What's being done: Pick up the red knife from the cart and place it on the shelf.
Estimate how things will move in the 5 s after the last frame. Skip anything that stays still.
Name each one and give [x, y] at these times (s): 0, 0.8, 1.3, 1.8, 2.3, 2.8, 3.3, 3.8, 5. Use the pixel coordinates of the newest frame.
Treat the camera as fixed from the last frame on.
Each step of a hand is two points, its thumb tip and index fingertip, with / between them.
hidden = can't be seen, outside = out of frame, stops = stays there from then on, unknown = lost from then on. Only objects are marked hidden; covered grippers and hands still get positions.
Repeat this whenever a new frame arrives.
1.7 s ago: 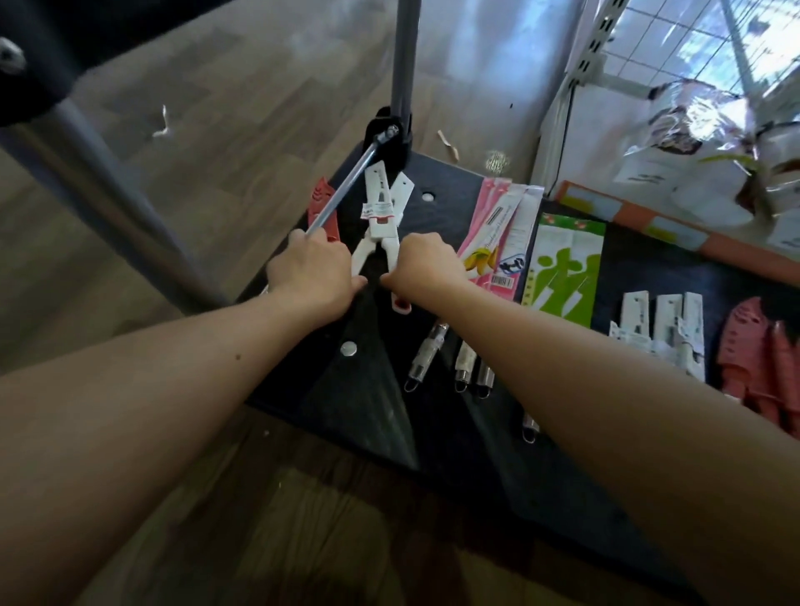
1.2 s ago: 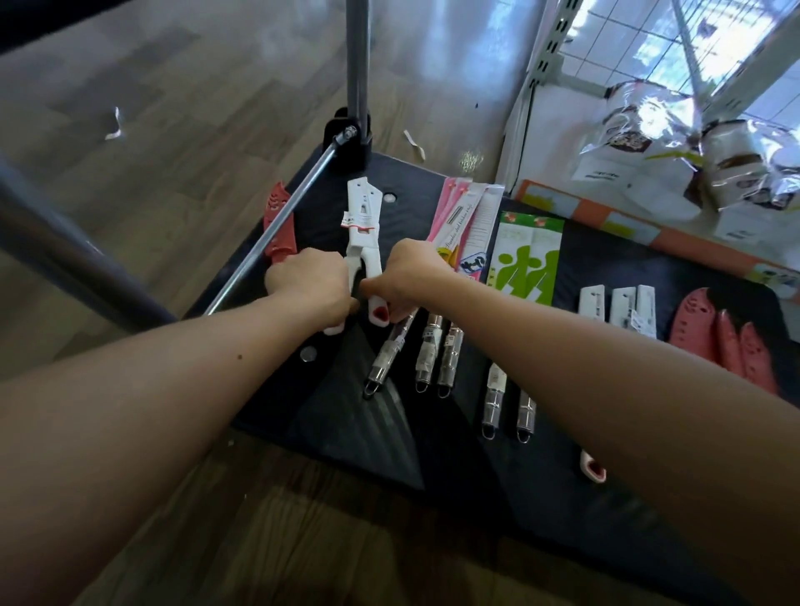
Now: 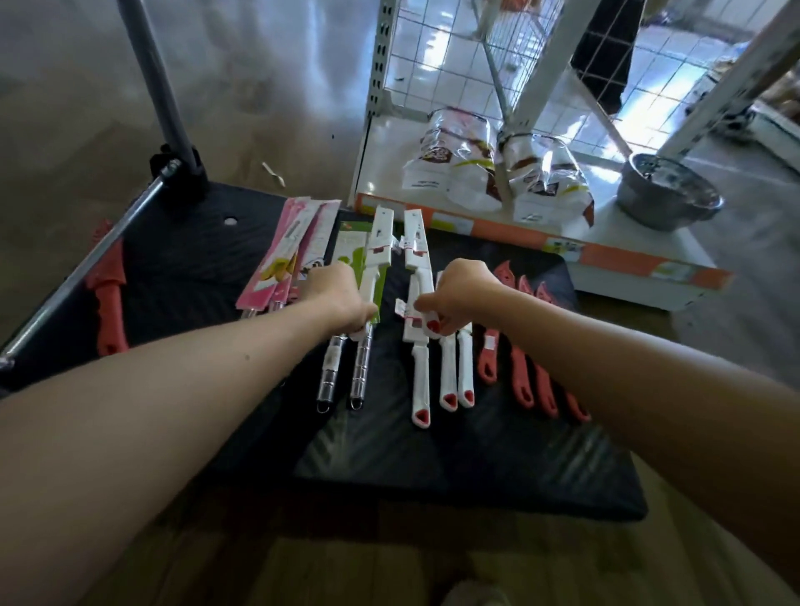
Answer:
white sheathed knife: [372, 270] [402, 309] [400, 298] stops
white sheathed knife: [421, 269] [444, 319] [438, 284] stops
red sheathed knife: [108, 287] [108, 287] [108, 287] [108, 287] [108, 287] [102, 284] [110, 287] [197, 272] [508, 301]
left hand: [379, 306]/[357, 310] [419, 335]/[394, 335] [301, 301]/[278, 290] [173, 313]/[122, 338] [172, 339]/[122, 352] [161, 341]/[137, 323] [157, 335]/[153, 332] [224, 322]/[228, 306] [516, 341]/[522, 335]
right hand: [413, 301]/[443, 307] [441, 334]/[463, 345] [347, 304]/[366, 315] [260, 316]/[282, 319] [223, 311]/[243, 320] [177, 315]/[196, 322] [194, 299]/[201, 309] [261, 287]/[278, 292] [538, 320]/[544, 316]

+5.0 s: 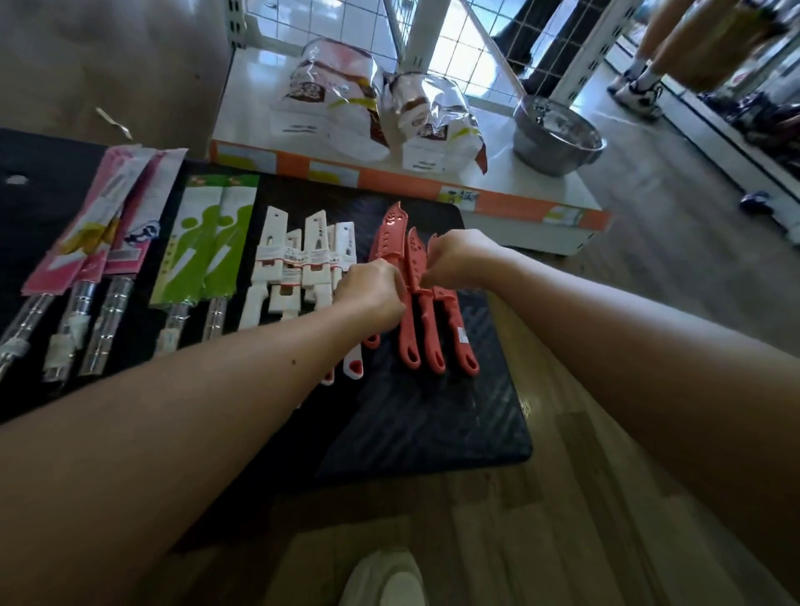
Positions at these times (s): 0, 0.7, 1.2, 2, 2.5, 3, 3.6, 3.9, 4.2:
red sheathed knife: [388, 256] [399, 275] [399, 275] [398, 277] [382, 220] [278, 58] outside hidden hidden
red sheathed knife with sticker: [450, 304] [450, 304] [450, 304] [449, 297] [420, 233] [361, 62] outside hidden hidden
left hand: [399, 300]/[406, 293] [405, 251]/[390, 248] [402, 287]/[372, 295] [400, 297]/[387, 301] [379, 252]/[374, 247] [286, 108]/[281, 115] outside unknown
right hand: [421, 275]/[431, 270] [439, 233]/[449, 230] [452, 303]/[471, 309] [442, 317]/[451, 328] [402, 267]/[410, 271] [327, 100]/[338, 98] outside unknown

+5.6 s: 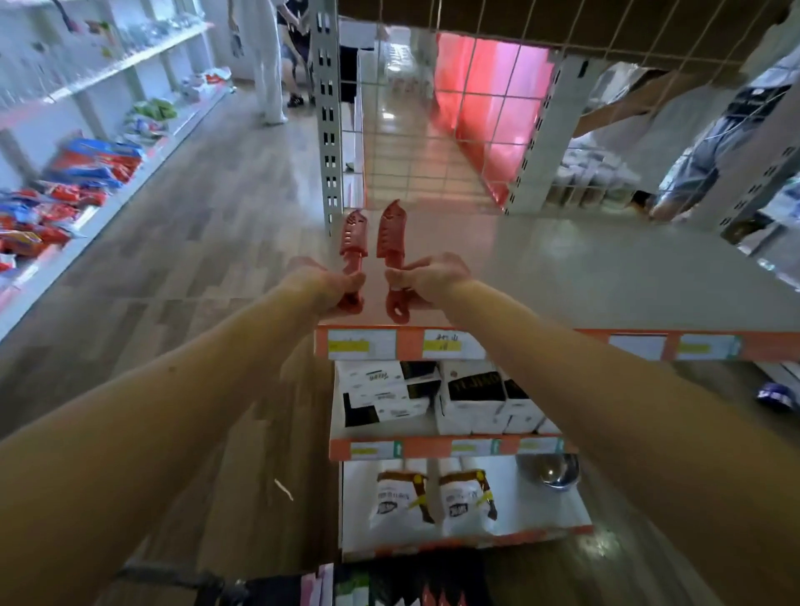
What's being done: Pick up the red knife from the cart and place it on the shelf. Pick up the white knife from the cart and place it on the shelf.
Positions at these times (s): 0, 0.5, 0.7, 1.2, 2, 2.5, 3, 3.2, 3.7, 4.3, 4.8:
red sheathed knife with sticker: [394, 259] [385, 262] [383, 263] [375, 265] stops
left hand: [367, 277]/[352, 287] [361, 284]/[356, 285] [348, 279]/[343, 278] [365, 284]/[360, 283] [362, 295]/[353, 285] [362, 291]/[351, 282] [336, 294]/[326, 279] [337, 312]/[329, 294] [415, 480]/[402, 452] outside/[463, 605] outside
right hand: [376, 276]/[392, 277] [375, 267]/[376, 281] [373, 267]/[376, 278] [368, 269]/[372, 275] [370, 279]/[374, 269] [366, 276]/[375, 271] [381, 286]/[393, 259] [399, 307]/[411, 276] [473, 461]/[473, 420] outside outside

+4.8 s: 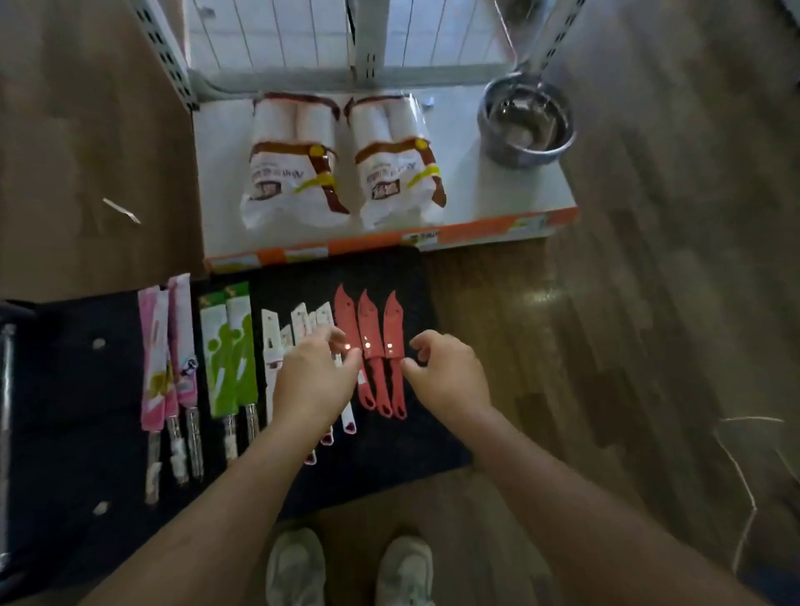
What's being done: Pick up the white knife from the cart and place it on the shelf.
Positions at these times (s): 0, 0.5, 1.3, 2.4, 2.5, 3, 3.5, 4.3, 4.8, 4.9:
red sheathed knife: [374, 354] [374, 354] [377, 361] [361, 301] [355, 281] outside hidden hidden hidden hidden
red sheathed knife: [395, 355] [395, 355] [400, 363] [396, 297] [398, 271] outside hidden hidden hidden hidden
left hand: [355, 340]/[346, 329] [380, 365]/[362, 359] [379, 377]/[375, 373] [379, 331]/[362, 310] [371, 315]/[353, 291] unknown
right hand: [402, 351]/[406, 344] [388, 383]/[403, 374] [392, 387]/[398, 385] [383, 347]/[385, 340] [383, 329]/[390, 321] unknown

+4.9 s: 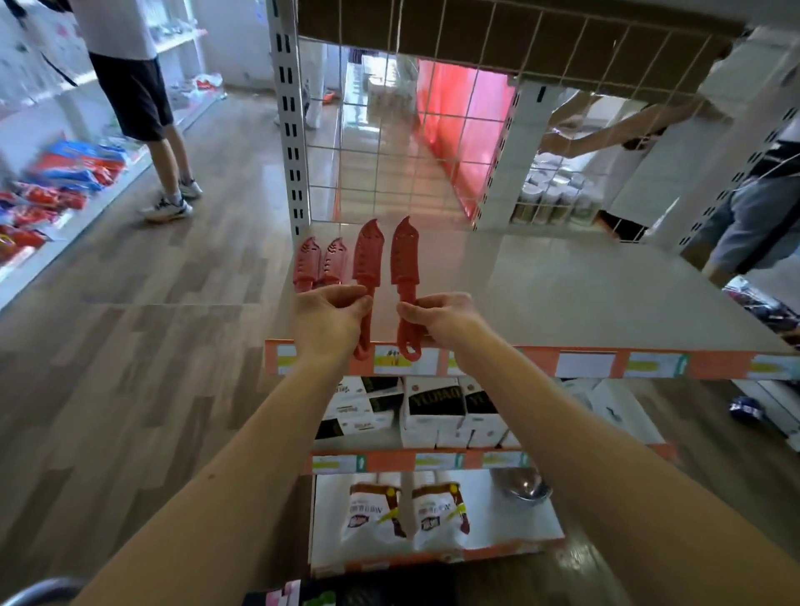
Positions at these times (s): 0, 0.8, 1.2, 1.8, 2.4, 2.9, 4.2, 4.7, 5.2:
red sheathed knife: [406, 286] [393, 283] [397, 289] [396, 289] [385, 291] stops
left hand: [368, 291]/[367, 284] [356, 284]/[354, 279] [368, 287]/[365, 289] [381, 311]/[376, 286] [369, 315]/[364, 286] [368, 313]/[362, 286] [351, 347]/[346, 298] [408, 466]/[397, 398] outside
right hand: [396, 308]/[402, 312] [387, 303]/[391, 306] [392, 307]/[394, 314] [392, 307]/[392, 317] [375, 304]/[381, 312] [376, 304]/[387, 296] [405, 338]/[419, 309] [471, 453]/[472, 410] outside

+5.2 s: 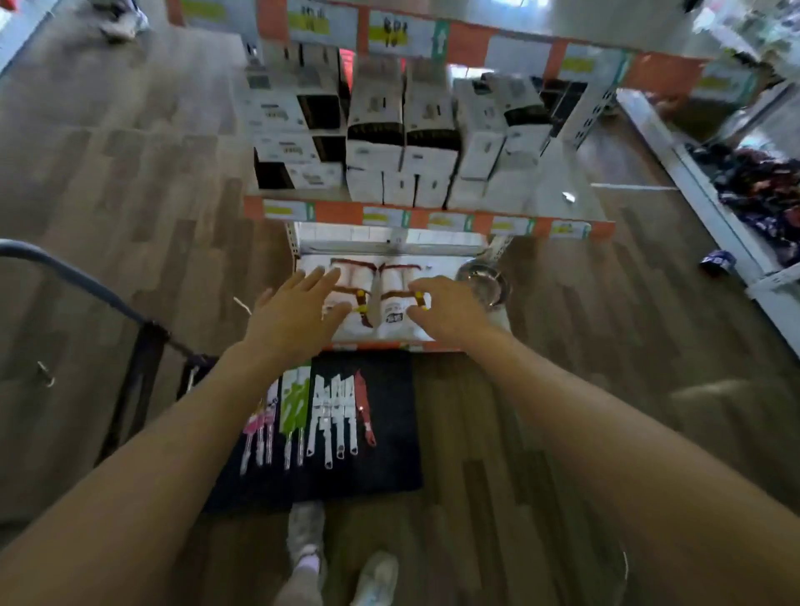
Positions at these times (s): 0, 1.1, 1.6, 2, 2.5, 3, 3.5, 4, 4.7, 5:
white sheathed knife: [351, 412] [351, 412] [353, 399] [358, 394] [365, 326] [359, 231] [327, 96] outside outside outside
red sheathed knife with sticker: [364, 407] [364, 407] [369, 397] [385, 391] [402, 319] [412, 236] [406, 125] [387, 31] outside outside
left hand: [348, 293]/[338, 256] [360, 428]/[348, 420] [355, 426]/[347, 411] [365, 416]/[362, 415] [375, 364]/[371, 357] [378, 293]/[373, 279] [368, 177]/[355, 164] [324, 39]/[310, 42] outside outside
right hand: [409, 293]/[406, 278] [367, 428]/[377, 420] [367, 431]/[372, 423] [371, 427]/[374, 424] [388, 374]/[389, 369] [404, 320]/[402, 312] [408, 232]/[405, 223] [384, 114]/[386, 118] outside outside

